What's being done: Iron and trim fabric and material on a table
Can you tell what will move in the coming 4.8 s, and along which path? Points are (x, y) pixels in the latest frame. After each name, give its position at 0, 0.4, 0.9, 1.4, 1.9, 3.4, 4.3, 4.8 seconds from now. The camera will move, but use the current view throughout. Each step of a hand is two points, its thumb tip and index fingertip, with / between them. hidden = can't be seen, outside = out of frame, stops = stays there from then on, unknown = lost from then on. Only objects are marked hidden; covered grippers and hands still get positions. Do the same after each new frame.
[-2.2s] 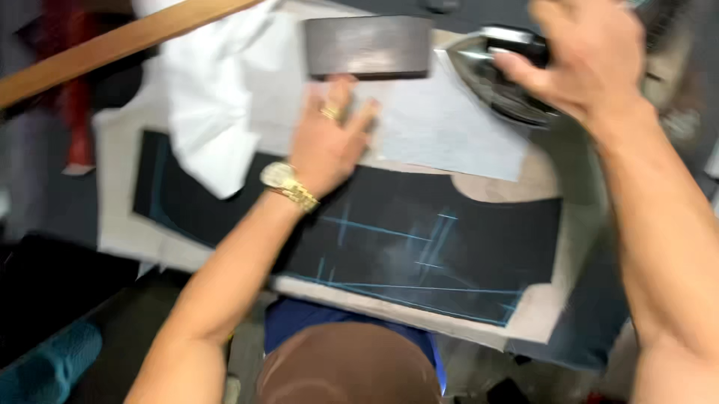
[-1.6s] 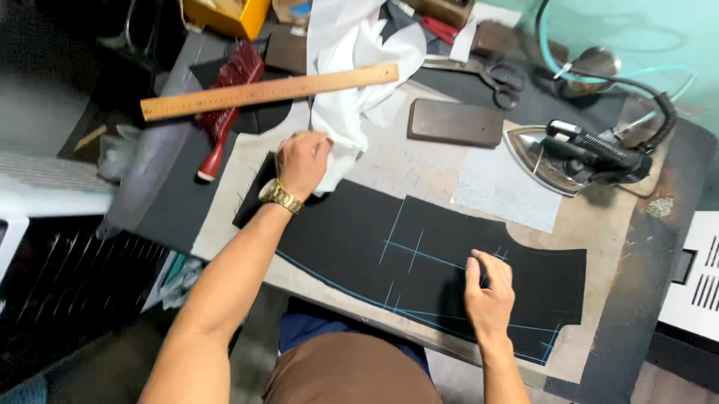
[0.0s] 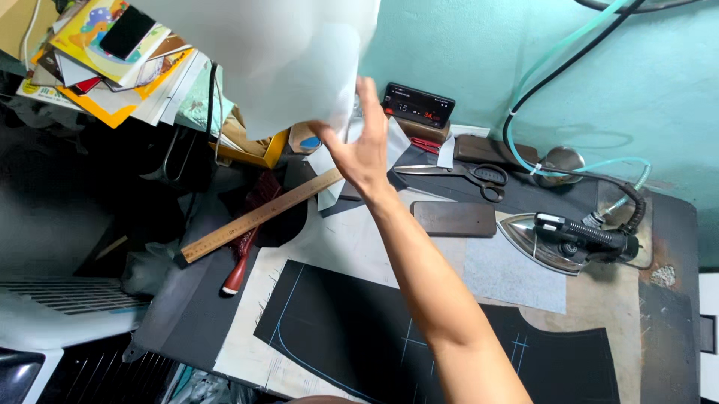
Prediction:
white fabric panel: (281, 56) (331, 169) (466, 251) (474, 344) (462, 372) (429, 346) (479, 353) (489, 359)
right hand: (335, 117)/(362, 92) (426, 109)/(405, 84) unknown

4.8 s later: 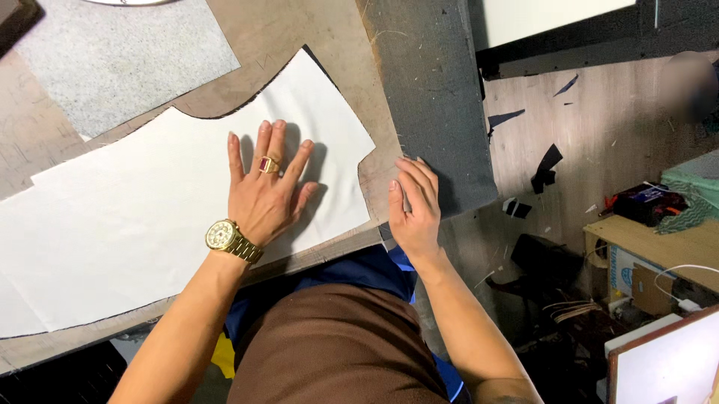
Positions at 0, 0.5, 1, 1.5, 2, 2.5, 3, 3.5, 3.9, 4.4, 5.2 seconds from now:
white fabric panel: (157, 219) (153, 221) (129, 224) (163, 217) (166, 217) (156, 209) (154, 214) (144, 215) (144, 215) (132, 214) (140, 221)
left hand: (317, 184)/(314, 144) (287, 166)/(282, 126) (191, 185)/(166, 153) (77, 232)/(44, 209) (22, 294)/outside (10, 295)/outside (97, 270)/(59, 244) (171, 272)/(152, 243) (298, 232)/(298, 208) (335, 238)/(346, 203) (331, 211)/(340, 169)
right hand: (393, 182)/(393, 173) (298, 135)/(300, 116) (278, 121)/(287, 89) (265, 133)/(279, 96) (244, 143)/(263, 116) (248, 146)/(264, 120) (254, 140)/(264, 107) (308, 150)/(324, 117) (374, 137)/(390, 109) (379, 136)/(389, 114) (376, 133)/(390, 117)

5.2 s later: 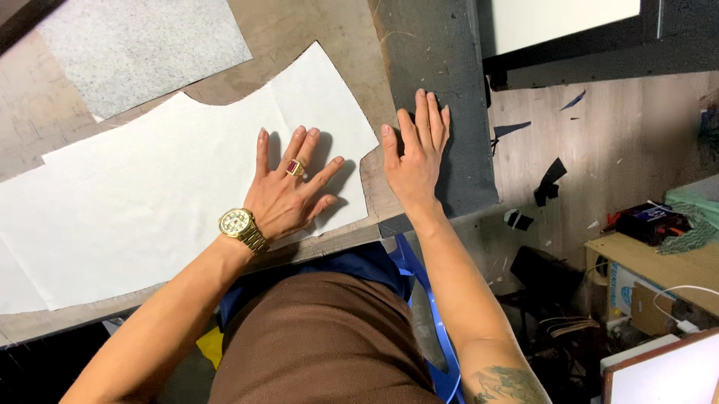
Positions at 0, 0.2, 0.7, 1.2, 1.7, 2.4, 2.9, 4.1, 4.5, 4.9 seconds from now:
left hand: (335, 201)/(346, 160) (332, 190)/(340, 147) (324, 155)/(326, 112) (283, 161)/(278, 123) (229, 163)/(215, 128) (185, 148)/(167, 112) (7, 90)/outside (125, 178)/(102, 149) (111, 182)/(80, 154) (216, 165)/(199, 134)
right hand: (384, 126)/(398, 112) (384, 126)/(397, 113) (332, 112)/(332, 98) (303, 79)/(305, 62) (303, 80)/(305, 68) (313, 70)/(317, 53) (308, 81)/(310, 55) (151, 161)/(148, 138) (174, 154)/(169, 132) (264, 123)/(264, 108)

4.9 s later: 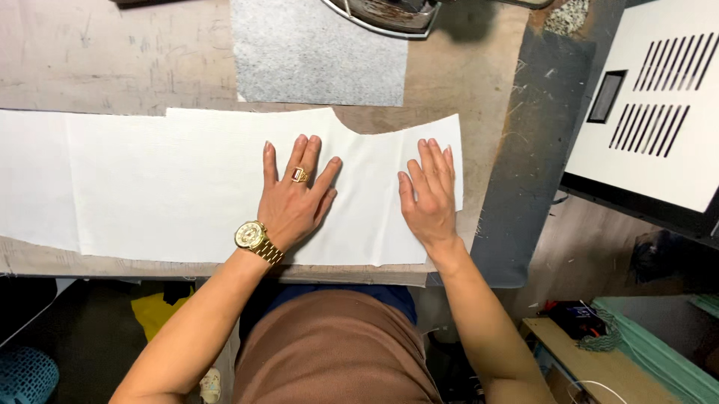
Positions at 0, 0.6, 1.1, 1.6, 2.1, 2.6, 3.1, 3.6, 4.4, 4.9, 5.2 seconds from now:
steam iron: (388, 13) (388, 13) (388, 13) (388, 13) (388, 13) (388, 13) (388, 13) (388, 13) (388, 13) (388, 13) outside
dark rectangular weight block: outside outside outside outside outside outside outside outside outside outside (206, 9)
left hand: (335, 189)/(340, 160) (414, 220)/(439, 196) (427, 232)/(452, 206) (440, 232)/(462, 213) (431, 227)/(453, 203) (427, 225)/(450, 201) (423, 226)/(443, 201) (422, 222)/(442, 196) outside (216, 3)/outside (229, 29)/outside
right hand: (400, 174)/(406, 162) (507, 160)/(518, 146) (476, 164)/(503, 145) (488, 169)/(502, 146) (478, 167)/(502, 149) (457, 156)/(457, 145) (459, 152)/(458, 141) (482, 148)/(481, 131) (485, 135)/(483, 117) outside outside

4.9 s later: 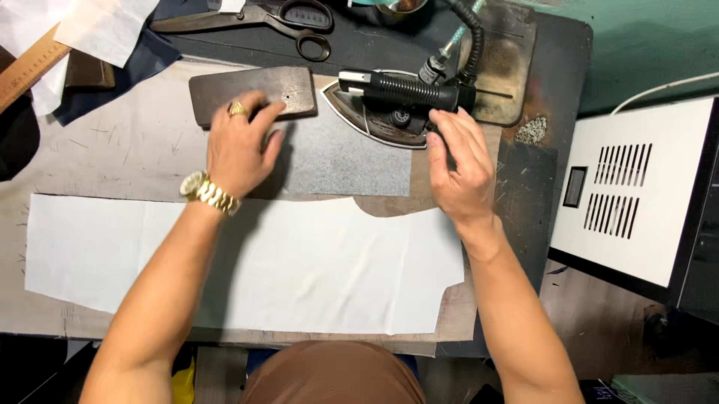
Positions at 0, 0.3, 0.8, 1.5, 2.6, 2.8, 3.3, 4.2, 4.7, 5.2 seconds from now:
steam iron: (391, 108) (388, 105) (491, 95) (497, 97) (497, 100) (501, 111) (475, 252) (508, 233) stops
dark rectangular weight block: (252, 95) (267, 136) (373, 116) (216, 106) (196, 123) stops
left hand: (281, 134)/(283, 108) (287, 148)/(286, 112) (392, 126)/(397, 91) (240, 120)/(217, 87) (153, 86)/(145, 72) (194, 132)/(160, 84) (198, 138)/(177, 98) (438, 236)/(436, 232) (426, 234)/(434, 227) (433, 234)/(434, 231)
right hand: (430, 134)/(431, 115) (362, 95)/(374, 65) (492, 48)/(509, 59) (510, 55)/(530, 51) (507, 56)/(528, 83) (513, 75)/(524, 97) (490, 242)/(505, 249) (532, 226)/(539, 242) (526, 237)/(532, 246) (526, 229)/(534, 237)

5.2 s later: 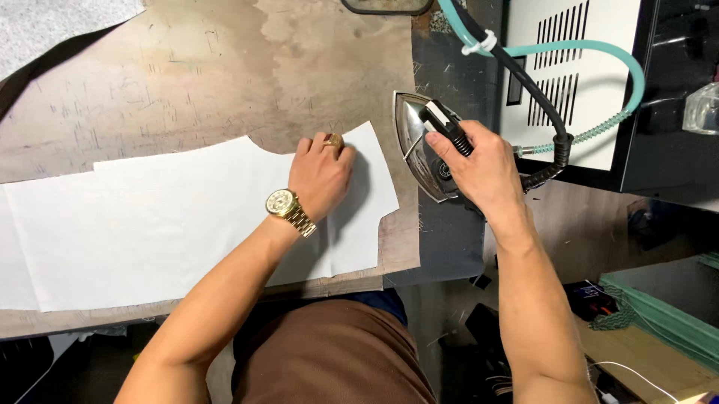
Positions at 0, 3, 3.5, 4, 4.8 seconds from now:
steam iron: (434, 146) (377, 132) hidden hidden (439, 190)
dark rectangular weight block: (39, 67) hidden (241, 109) stops
right hand: (430, 131)/(446, 140) (360, 131)/(404, 124) unknown

